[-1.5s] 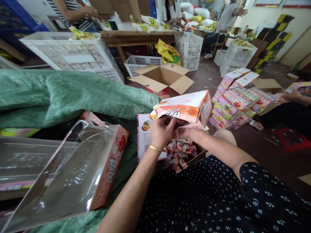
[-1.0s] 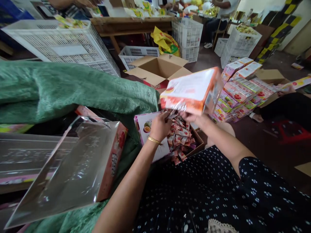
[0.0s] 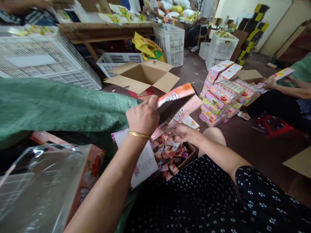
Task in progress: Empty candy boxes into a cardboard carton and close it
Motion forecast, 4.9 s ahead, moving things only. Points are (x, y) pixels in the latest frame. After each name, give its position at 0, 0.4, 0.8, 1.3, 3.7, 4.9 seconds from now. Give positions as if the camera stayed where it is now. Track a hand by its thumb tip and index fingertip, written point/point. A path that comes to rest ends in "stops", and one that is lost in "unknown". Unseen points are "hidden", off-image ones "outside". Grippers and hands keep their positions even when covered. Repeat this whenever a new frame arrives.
orange and white candy box: (176, 109) (158, 102) (133, 93) hidden hidden outside
purple passion fruit candy box: (141, 161) (141, 161) (141, 161) (132, 157) (69, 168) (69, 168)
pink candy box with clear film: (51, 188) (51, 188) (51, 188) (51, 188) outside outside
green woven sack: (58, 113) (58, 113) (58, 113) (58, 113) (87, 145) (108, 181)
left hand: (153, 107)/(156, 101) (131, 107)/(130, 104) (73, 119)/(80, 108) unknown
right hand: (168, 129)/(160, 135) (153, 144)/(154, 147) (146, 153)/(148, 143) (139, 155)/(145, 138) (142, 104)/(137, 104) (109, 0)/outside

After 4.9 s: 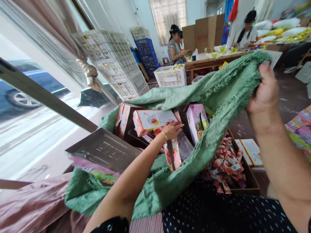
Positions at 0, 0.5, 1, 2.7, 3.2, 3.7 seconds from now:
orange and white candy box: (155, 121) (156, 109) (156, 109) (156, 109) (164, 119) hidden
green woven sack: (199, 152) (193, 106) (177, 111) (173, 132) (192, 120) (190, 117)
right hand: (260, 63)/(259, 61) (228, 105)/(231, 104) (227, 99)/(223, 97) (205, 90)/(205, 91) (221, 127)/(220, 124) (217, 181)/(213, 167)

